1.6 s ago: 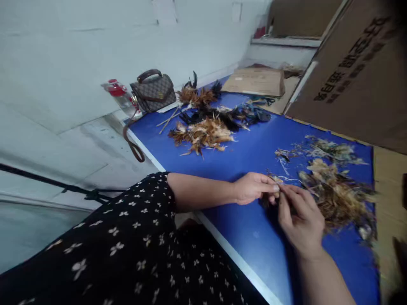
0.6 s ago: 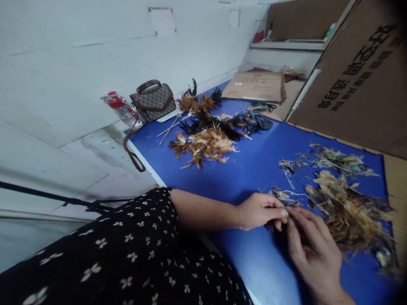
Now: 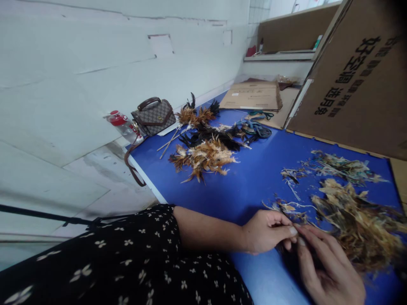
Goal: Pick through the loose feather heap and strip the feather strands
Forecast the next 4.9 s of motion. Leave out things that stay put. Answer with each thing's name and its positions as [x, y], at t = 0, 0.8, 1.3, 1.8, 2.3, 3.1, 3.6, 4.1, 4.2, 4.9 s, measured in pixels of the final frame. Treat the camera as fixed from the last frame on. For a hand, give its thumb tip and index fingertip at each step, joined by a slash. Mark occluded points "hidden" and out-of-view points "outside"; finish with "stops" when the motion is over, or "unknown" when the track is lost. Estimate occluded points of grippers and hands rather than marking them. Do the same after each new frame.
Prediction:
small bunch of brown feathers: [287, 242] [290, 243] [288, 242] [293, 244] [280, 244] [275, 236] [274, 233] [272, 232] [272, 228] [281, 237]
left hand: [302, 232]/[295, 237] [304, 234]/[295, 236] [306, 231]/[296, 233] [316, 228]/[302, 236] [302, 239]/[292, 244] [291, 223]/[286, 230] [290, 220]/[285, 226] [287, 217]/[283, 225] [286, 216]/[283, 222] [289, 230]/[283, 231]
right hand: [301, 247]/[298, 232] [301, 245]/[301, 229] [300, 241]/[299, 228] [306, 241]/[306, 228] [297, 242]/[296, 236] [289, 238]/[287, 227] [338, 228]/[341, 220] [340, 227]/[347, 226] [336, 227]/[344, 225] unknown

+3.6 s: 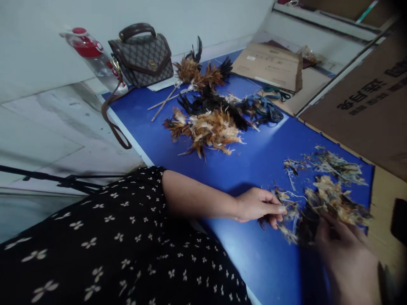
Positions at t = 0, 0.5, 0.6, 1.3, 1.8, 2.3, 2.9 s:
left hand: [292, 211]/[282, 214] [293, 210]/[281, 213] [291, 208]/[282, 211] [287, 219]/[281, 219] [296, 216]/[281, 215] [291, 214]/[280, 216] [288, 207]/[278, 209]

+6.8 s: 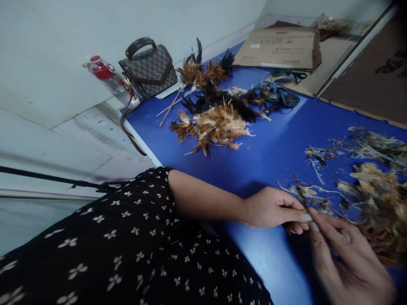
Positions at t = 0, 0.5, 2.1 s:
small bunch of brown feathers: [299, 227] [301, 232] [292, 202]
left hand: [327, 225]/[309, 225] [329, 230]/[311, 231] [310, 196]/[299, 199]

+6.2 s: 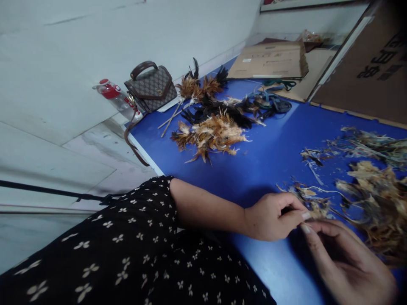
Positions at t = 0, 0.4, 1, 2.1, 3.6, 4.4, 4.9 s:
small bunch of brown feathers: [300, 225] [299, 217] [303, 231] [304, 220] [292, 209] [294, 220] [291, 210]
left hand: [312, 222]/[304, 218] [309, 215]/[301, 213] [327, 230]/[304, 228] [319, 213]/[307, 218] [309, 196]/[308, 200] [318, 213]/[307, 212] [305, 193]/[303, 198]

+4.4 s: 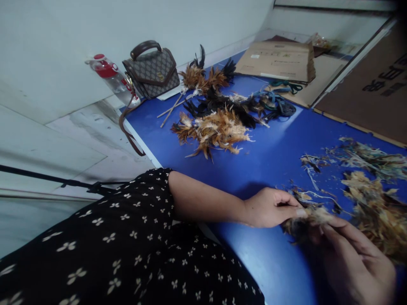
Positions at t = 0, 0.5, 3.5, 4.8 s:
small bunch of brown feathers: [291, 223] [289, 213] [293, 217] [292, 214]
fluffy tan feather strand: [314, 217] [312, 213] [311, 209] [313, 209]
left hand: [317, 218]/[304, 216] [305, 199]/[302, 203] [312, 215]/[306, 213] [310, 209]/[308, 209]
right hand: [320, 225]/[320, 219] [306, 223]/[311, 219] unknown

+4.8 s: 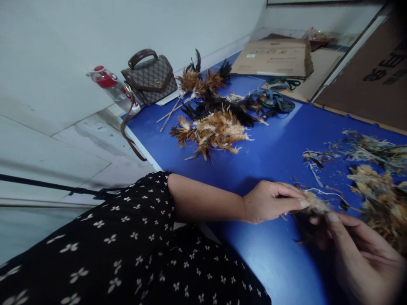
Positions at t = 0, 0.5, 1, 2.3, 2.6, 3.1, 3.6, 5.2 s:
small bunch of brown feathers: [295, 213] [295, 211] [291, 210] [294, 216] [294, 216] [293, 217] [294, 222] hidden
left hand: [313, 206]/[312, 207] [314, 204]/[312, 204] [314, 201]/[304, 203] [318, 207]/[306, 207] [326, 209]/[308, 211] [320, 207]/[307, 212] [325, 215]/[307, 218] [326, 213]/[322, 213]

